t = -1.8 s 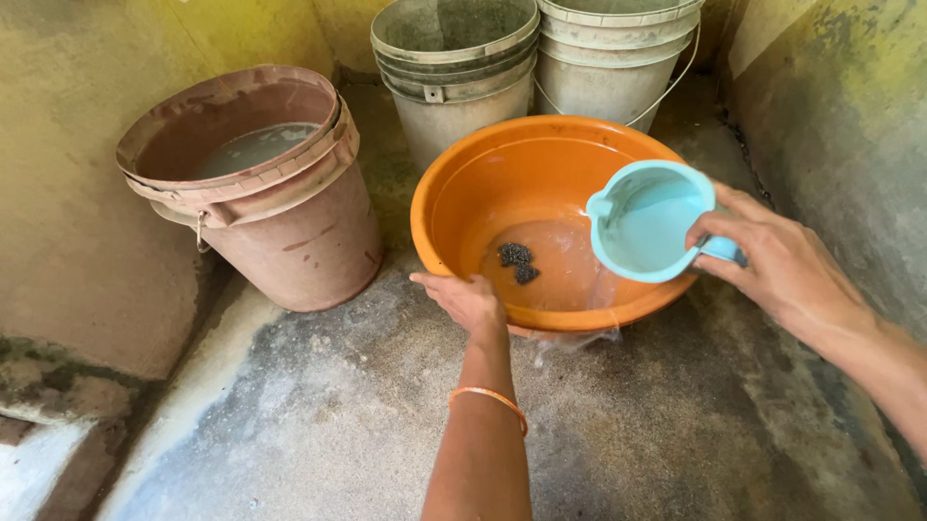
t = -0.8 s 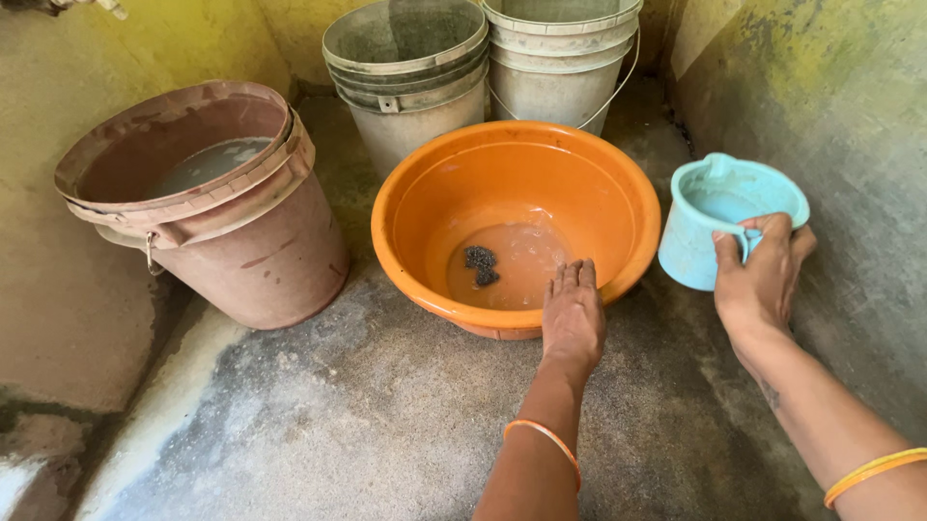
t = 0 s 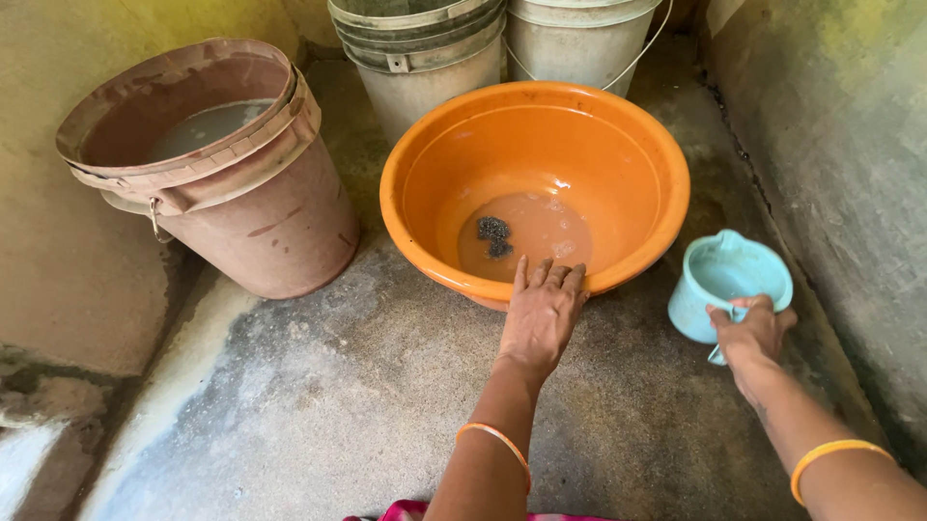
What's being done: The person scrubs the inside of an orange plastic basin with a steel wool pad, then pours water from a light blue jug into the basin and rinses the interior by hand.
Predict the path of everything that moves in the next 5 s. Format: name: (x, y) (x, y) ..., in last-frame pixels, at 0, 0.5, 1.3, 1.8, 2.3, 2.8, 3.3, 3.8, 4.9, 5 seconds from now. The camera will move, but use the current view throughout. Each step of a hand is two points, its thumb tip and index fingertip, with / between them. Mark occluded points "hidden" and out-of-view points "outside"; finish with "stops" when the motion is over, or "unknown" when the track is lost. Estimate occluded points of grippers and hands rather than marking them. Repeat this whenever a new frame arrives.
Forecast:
orange plastic basin: (533, 194) (533, 194) (513, 199) (499, 205) (496, 197) (492, 211) (488, 207) (508, 202) (502, 190) (503, 186)
steel wool pad: (494, 234) (494, 234) (494, 234) (494, 234) (512, 220) (570, 282) (539, 278) (584, 203) (513, 114) (521, 109)
left hand: (587, 291)/(578, 262) (527, 272)/(510, 247) (416, 264)/(379, 224) (398, 267)/(353, 213) (402, 262)/(369, 193) (389, 280)/(343, 228) (404, 265)/(380, 241) (546, 319)/(528, 289) (473, 91)/(458, 114) (484, 85)/(470, 109)
right hand: (710, 312)/(737, 307) (608, 241)/(616, 204) (488, 301)/(486, 255) (500, 290)/(500, 230) (489, 285)/(491, 224) (557, 325)/(547, 308) (512, 248)/(516, 259) (580, 212)/(593, 204) (526, 150)/(510, 83) (533, 141)/(518, 70)

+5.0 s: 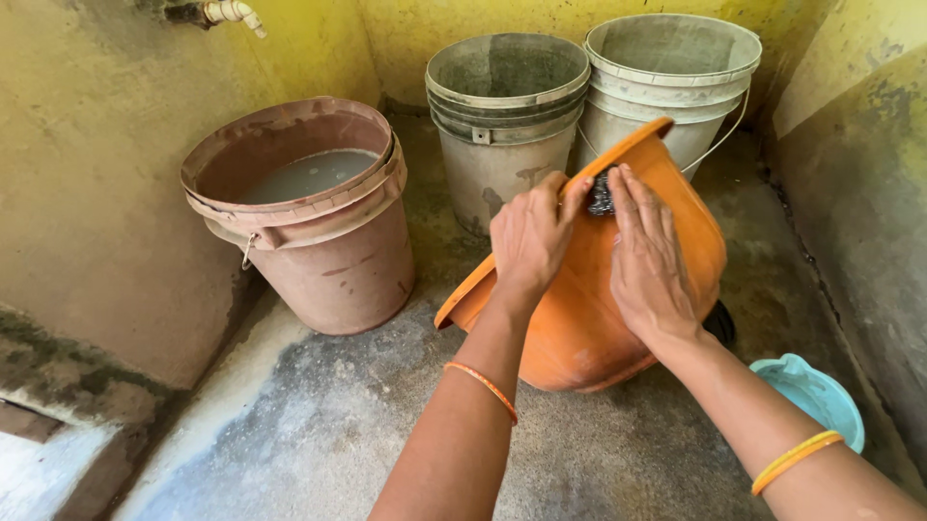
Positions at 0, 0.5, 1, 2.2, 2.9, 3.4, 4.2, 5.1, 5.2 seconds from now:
orange plastic basin: (591, 278) (613, 264) (609, 252) (607, 244) (596, 243) (605, 245) (594, 242) stops
steel wool pad: (603, 194) (630, 163) (587, 167) (559, 141) (569, 112) (577, 120) (568, 119) (551, 155) (575, 117)
left hand: (583, 179)/(561, 194) (587, 143)/(571, 165) (554, 140)/(548, 152) (532, 145)/(531, 158) (510, 154)/(510, 169) (524, 159)/(524, 173) (506, 169)/(508, 184) (499, 174)/(505, 182) (495, 175)/(501, 183)
right hand: (623, 236)/(618, 170) (659, 210)/(641, 142) (592, 205)/(580, 161) (569, 179)/(568, 139) (573, 131)/(570, 97) (585, 137)/(586, 102) (577, 145)/(574, 109) (553, 160)/(555, 134) (567, 121)/(570, 94)

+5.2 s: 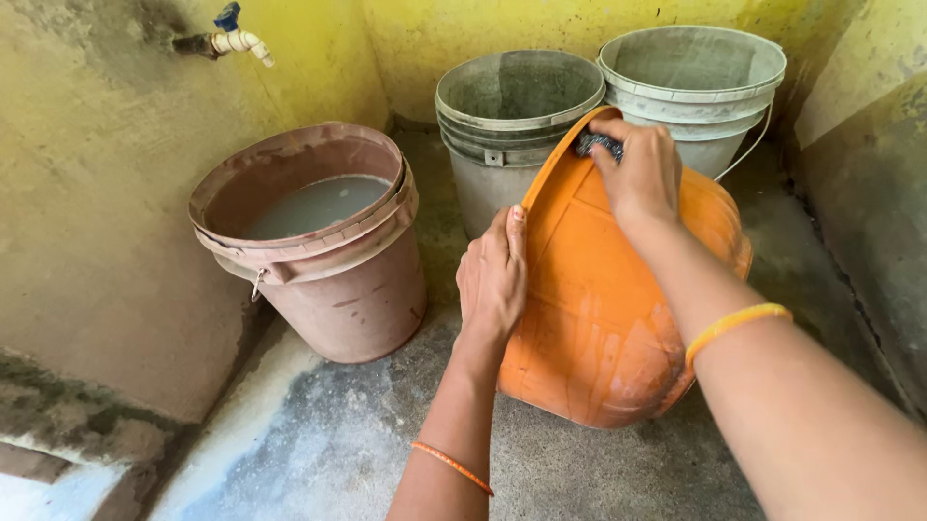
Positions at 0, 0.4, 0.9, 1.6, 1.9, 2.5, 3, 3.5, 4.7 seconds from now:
orange plastic basin: (618, 278) (614, 278) (612, 280) (602, 278) (602, 278) (600, 282) (605, 288) (614, 292) (641, 285)
steel wool pad: (597, 145) (579, 177) (535, 177) (534, 159) (549, 142) (528, 179) (559, 145) (584, 141) (603, 148)
left hand: (515, 207)/(519, 212) (514, 203)/(516, 209) (510, 201)/(514, 207) (492, 209)/(500, 215) (487, 213)/(495, 217) (483, 219)/(492, 230) (490, 223)/(499, 231) (505, 224)/(511, 235) (537, 267)/(526, 267)
right hand: (587, 147)/(590, 120) (575, 191)/(557, 161) (553, 189)/(528, 162) (558, 165)/(525, 145) (568, 144)/(538, 128) (547, 176)/(523, 158) (575, 147)/(549, 134) (598, 137)/(572, 119) (621, 151)/(594, 130)

